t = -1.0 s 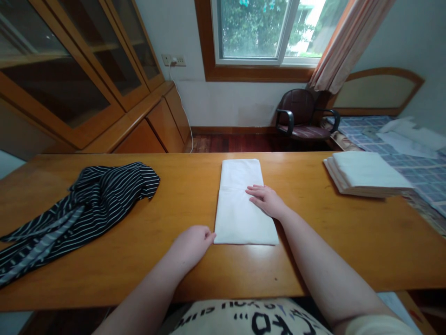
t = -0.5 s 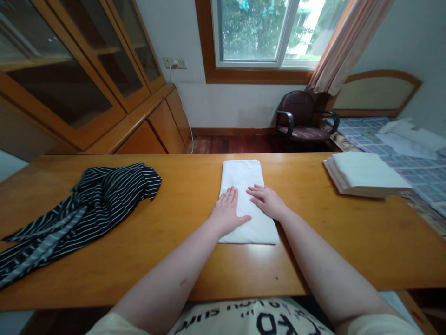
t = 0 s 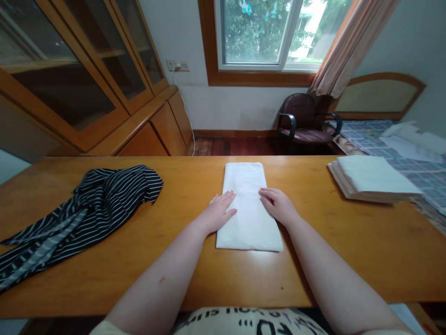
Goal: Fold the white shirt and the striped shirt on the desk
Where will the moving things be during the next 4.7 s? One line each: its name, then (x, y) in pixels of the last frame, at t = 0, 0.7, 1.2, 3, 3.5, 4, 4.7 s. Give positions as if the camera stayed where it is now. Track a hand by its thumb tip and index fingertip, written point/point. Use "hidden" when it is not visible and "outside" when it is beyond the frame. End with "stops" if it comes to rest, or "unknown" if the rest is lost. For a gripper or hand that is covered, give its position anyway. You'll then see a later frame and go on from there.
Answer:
white folded shirt: (247, 204) (247, 204) (248, 200) (248, 199) (247, 187) (244, 185) (251, 207)
left hand: (236, 208)/(237, 195) (216, 216)/(236, 200) (227, 204)/(233, 200) (227, 195)/(229, 197) (227, 195)/(227, 192) (220, 190)/(220, 189) (228, 195)/(230, 196)
right hand: (262, 198)/(257, 193) (271, 203)/(260, 197) (268, 196)/(262, 195) (264, 199)/(260, 199) (261, 195)/(262, 196) (258, 200)/(265, 207) (273, 186)/(273, 185)

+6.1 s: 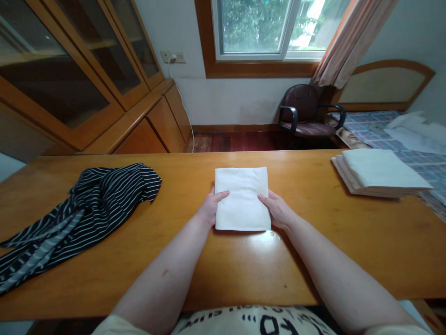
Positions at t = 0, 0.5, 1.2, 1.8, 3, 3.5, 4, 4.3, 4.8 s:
white folded shirt: (242, 199) (245, 199) (243, 197) (241, 197) (244, 201) (242, 202) (245, 200) (246, 201) (253, 208)
left hand: (232, 193)/(231, 183) (234, 197)/(220, 177) (250, 216)/(234, 186) (247, 202)/(232, 183) (245, 205)/(245, 184) (236, 234)/(229, 195) (222, 182)/(217, 177) (220, 180)/(235, 180) (232, 193)/(245, 193)
right hand: (259, 195)/(254, 191) (259, 196)/(262, 180) (250, 203)/(255, 185) (246, 187)/(252, 175) unknown

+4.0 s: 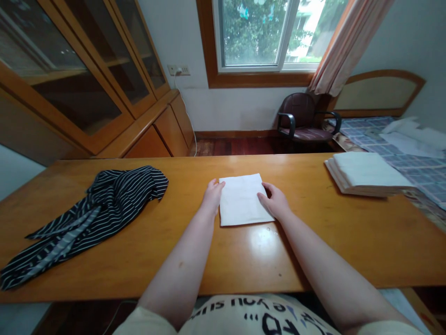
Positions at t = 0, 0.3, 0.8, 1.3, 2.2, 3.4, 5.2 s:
white folded shirt: (244, 199) (245, 200) (251, 205) (258, 228) (251, 196) (376, 156) (384, 166)
left hand: (224, 182)/(219, 179) (222, 181)/(235, 180) (232, 192)/(244, 193) (230, 188)/(246, 197) (234, 190)/(238, 184) (231, 185)/(235, 185) (231, 185)/(235, 185)
right hand: (259, 194)/(261, 184) (260, 193)/(262, 184) (269, 189)/(262, 182) (263, 200)/(253, 204) (268, 195)/(260, 190) (389, 169)/(399, 158) (407, 176)/(395, 166)

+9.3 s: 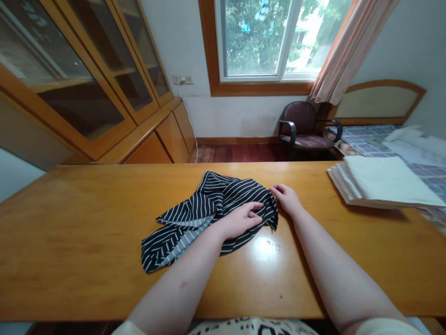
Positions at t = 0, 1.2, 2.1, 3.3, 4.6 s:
black and white striped shirt: (213, 208) (233, 215) (227, 231) (229, 223) (222, 210)
left hand: (260, 218)/(262, 204) (220, 217)/(222, 216) (225, 216)/(231, 208) (210, 197)/(207, 192) (211, 199)/(210, 190)

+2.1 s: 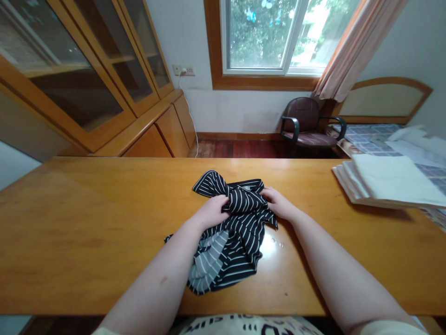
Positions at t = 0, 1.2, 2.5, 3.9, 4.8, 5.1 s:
black and white striped shirt: (233, 228) (235, 220) (228, 207) (229, 204) stops
left hand: (230, 212)/(236, 205) (214, 193)/(211, 187) (214, 195)/(213, 186) (208, 191)/(203, 184) stops

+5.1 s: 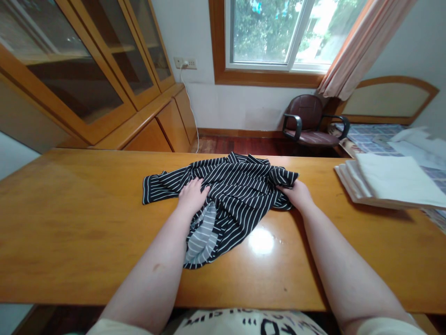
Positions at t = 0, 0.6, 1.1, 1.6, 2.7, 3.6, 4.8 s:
black and white striped shirt: (231, 197) (227, 195) (226, 195) (226, 196) (236, 189) stops
left hand: (207, 186)/(202, 179) (201, 184)/(192, 180) (204, 182)/(202, 187) (209, 187)/(205, 180) (216, 191)/(218, 186) (203, 184)/(200, 188) (209, 185)/(200, 169)
right hand: (278, 186)/(281, 181) (275, 192)/(282, 170) (303, 184)/(300, 175) (260, 199)/(254, 192) (272, 187)/(273, 178) (274, 188)/(280, 180) (266, 194)/(274, 179)

